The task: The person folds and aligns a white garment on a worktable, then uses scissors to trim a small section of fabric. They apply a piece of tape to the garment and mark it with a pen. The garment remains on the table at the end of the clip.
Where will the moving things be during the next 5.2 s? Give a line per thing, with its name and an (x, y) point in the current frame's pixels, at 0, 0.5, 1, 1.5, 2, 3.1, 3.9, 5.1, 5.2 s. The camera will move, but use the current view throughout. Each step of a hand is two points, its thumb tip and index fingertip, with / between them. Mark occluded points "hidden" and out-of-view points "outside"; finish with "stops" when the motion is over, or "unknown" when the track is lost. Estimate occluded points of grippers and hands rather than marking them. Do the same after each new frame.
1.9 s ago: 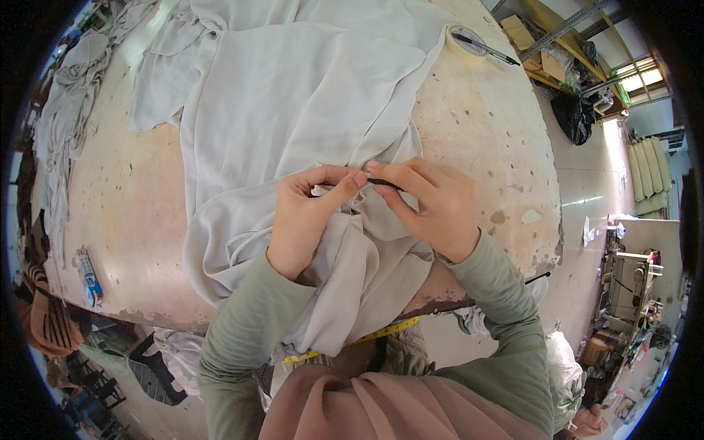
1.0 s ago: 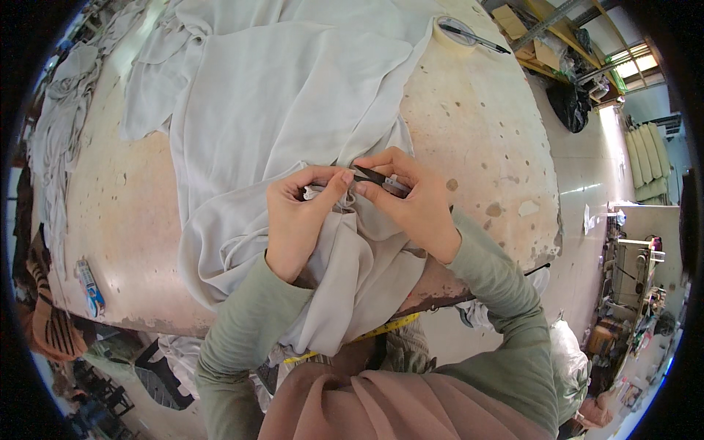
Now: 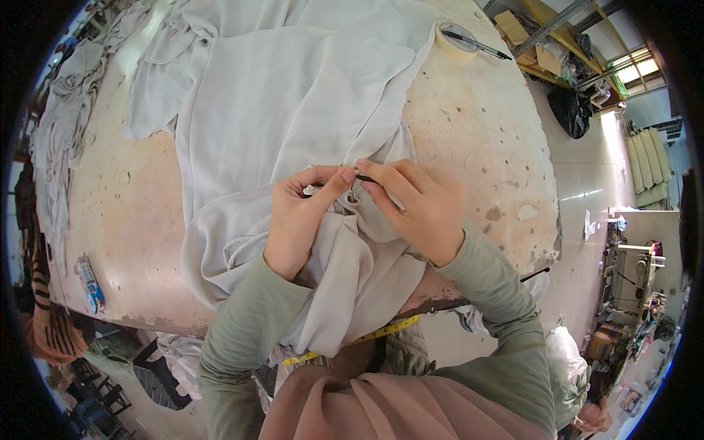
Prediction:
black thread snips: (376, 184) (385, 174) (385, 177) (379, 181) (419, 169) (394, 174) (376, 177) (381, 183) (381, 183)
right hand: (373, 186)/(369, 164) (371, 182)/(370, 156) (372, 180)/(368, 153) (374, 186)/(366, 164) (382, 178)/(382, 154) (378, 175)/(375, 148) (373, 181)/(367, 157) (371, 186)/(369, 164) (371, 186)/(369, 164)

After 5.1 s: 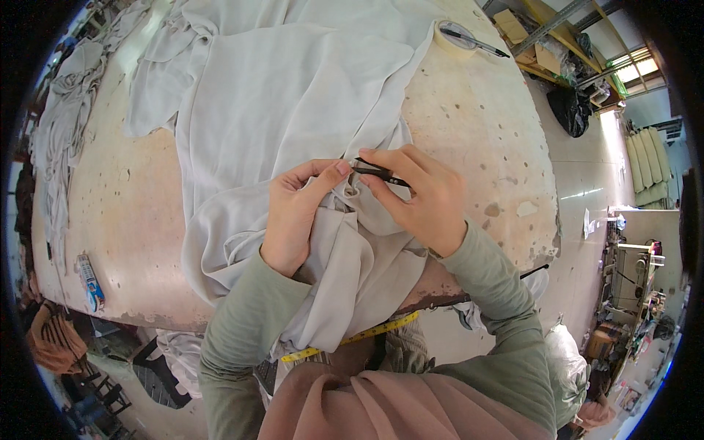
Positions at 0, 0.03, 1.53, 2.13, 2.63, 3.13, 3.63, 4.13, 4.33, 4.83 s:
black thread snips: (381, 173) (381, 173) (395, 159) (393, 153) (396, 156) (407, 146) (400, 153) (394, 163) (396, 158) (388, 156)
left hand: (341, 166)/(351, 168) (342, 167)/(350, 168) (344, 158)/(346, 159) (363, 170)/(356, 159) (360, 174)/(355, 158) (344, 164)/(343, 158) (351, 165)/(349, 161) (345, 161)/(354, 162) (348, 163)/(355, 165) (358, 172)/(359, 169)
right hand: (371, 176)/(369, 154) (370, 177)/(368, 154) (378, 165)/(378, 144) (371, 157)/(367, 159) (376, 150)/(370, 149) (378, 157)/(372, 146) (366, 168)/(371, 153) (360, 176)/(366, 156) (370, 166)/(370, 155) (370, 164)/(364, 169)

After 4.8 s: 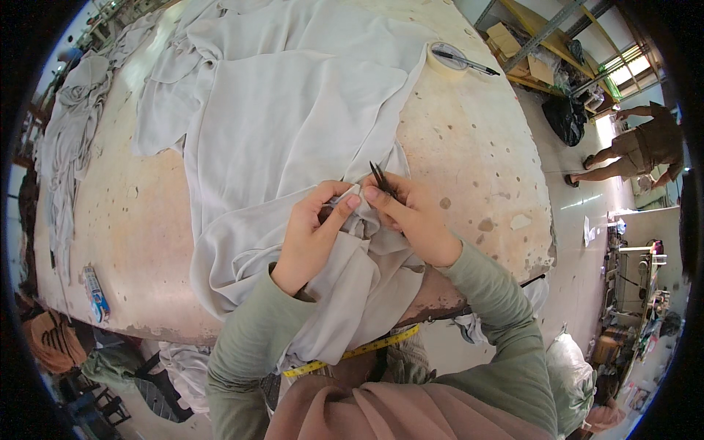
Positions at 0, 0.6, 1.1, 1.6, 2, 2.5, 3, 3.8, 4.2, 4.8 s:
white garment: (309, 166) (308, 167) (308, 167) (308, 167) (308, 166) (308, 166) (307, 164) (313, 157) (294, 148) (290, 150)
black thread snips: (384, 183) (386, 180) (370, 193) (372, 196) (394, 193) (399, 202) (400, 174) (463, 138) stops
black pen: (466, 63) (466, 63) (466, 63) (466, 63) (466, 63) (466, 63) (466, 63) (466, 63) (468, 58) (436, 100)
left hand: (356, 198)/(357, 196) (356, 203)/(351, 191) (344, 195)/(344, 183) (349, 198)/(349, 186) (342, 202)/(337, 184) (345, 206)/(346, 193) (353, 197)/(359, 198) (328, 161)/(326, 149) (305, 143)/(299, 131) (309, 151)/(317, 146)
right hand: (367, 191)/(362, 195) (370, 188)/(365, 190) (367, 200)/(368, 188) (364, 201)/(366, 193) (369, 208)/(368, 182) (370, 208)/(370, 189) (381, 174)/(378, 173) (461, 99)/(479, 73) (485, 87)/(484, 76) (457, 78)/(460, 68)

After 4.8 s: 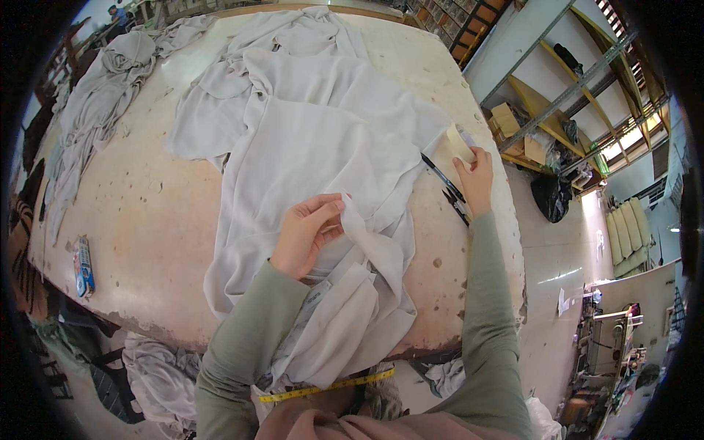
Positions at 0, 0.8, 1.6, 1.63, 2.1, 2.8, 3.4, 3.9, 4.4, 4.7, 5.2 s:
white garment: (319, 196) (328, 193) (320, 195) (319, 197) (314, 203) (324, 204) (331, 206) (331, 207) (332, 207) (332, 207) (309, 209)
roll of masking tape: (461, 144) (408, 243) (376, 247) (379, 252) (421, 258) (450, 221) stops
small piece of masking tape: hidden hidden (420, 266) (420, 266) (410, 238) (394, 200) (401, 233) (389, 232) (462, 219) (498, 212) (399, 238)
left hand: (341, 201)/(345, 198) (395, 273)/(400, 248) (390, 279)/(404, 273) (394, 283)/(407, 278) (390, 279)/(395, 261) (359, 248)/(362, 241) (371, 240)/(371, 232) (373, 245)/(375, 238) (391, 264)/(388, 239) (395, 311)/(403, 305) (398, 292)/(391, 279)
right hand: (461, 158)/(465, 150) (422, 231)/(422, 210) (412, 273)/(431, 268) (419, 269)/(436, 263) (441, 237)/(452, 200) (370, 255)/(398, 201) (393, 237)/(401, 226) (391, 232)/(394, 217) (397, 242)/(399, 234) (499, 208)/(495, 209) (409, 226)/(401, 227)

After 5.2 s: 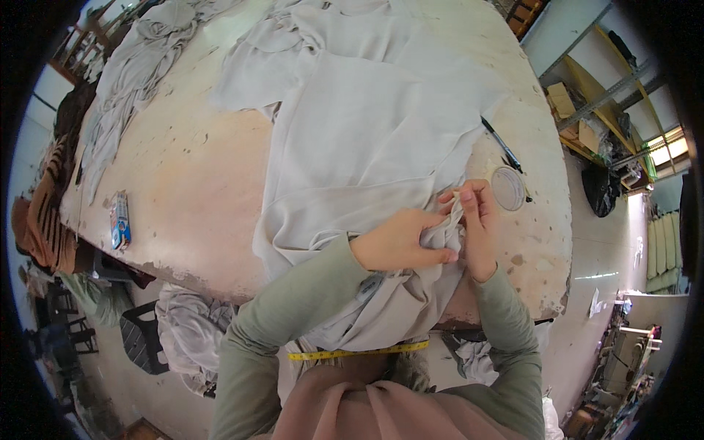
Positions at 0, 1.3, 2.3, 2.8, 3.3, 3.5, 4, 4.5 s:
white garment: (363, 159) (380, 154) (381, 158) (389, 157) stops
small piece of masking tape: (456, 198) (438, 203) (488, 188) (509, 182) stops
left hand: (449, 257)/(442, 242) (430, 193)/(432, 178) (419, 196)/(415, 184) (432, 195)/(430, 193) (433, 206)/(432, 201) (431, 206)/(434, 193) (438, 217)/(435, 211) (434, 208)/(432, 205)
right hand: (467, 188)/(458, 188) (444, 206)/(459, 168) (438, 185)/(445, 180) (441, 201)/(433, 208) (446, 203)/(445, 194) (447, 211)/(450, 200) (452, 209)/(447, 204) (450, 199)/(446, 194)

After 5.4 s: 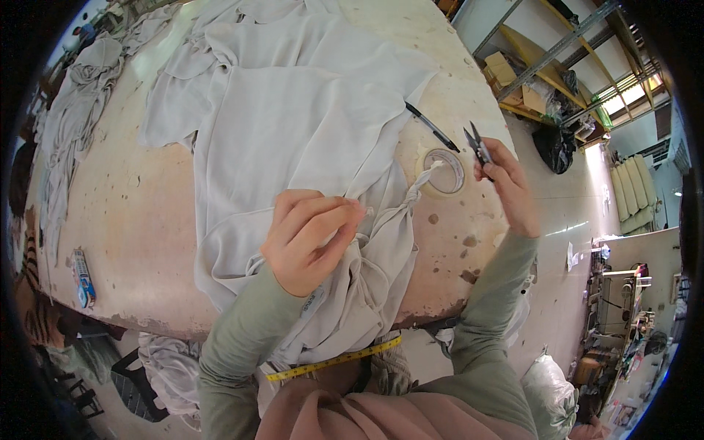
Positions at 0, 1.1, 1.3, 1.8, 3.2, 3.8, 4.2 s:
black thread snips: (480, 148) (392, 205) (392, 199) (389, 199) (386, 196) (377, 204) (383, 200)
left hand: (347, 215)/(356, 206) (357, 214)/(359, 204) (356, 209)/(358, 202) (357, 204)/(360, 198) (344, 197)/(349, 187) (346, 204)/(348, 200) (344, 199)/(344, 197)
right hand: (478, 170)/(469, 148) (391, 217)/(388, 186) (391, 210)/(389, 181) (394, 213)/(390, 182) (376, 206)/(378, 174) (373, 212)/(368, 190) (366, 211)/(369, 183)

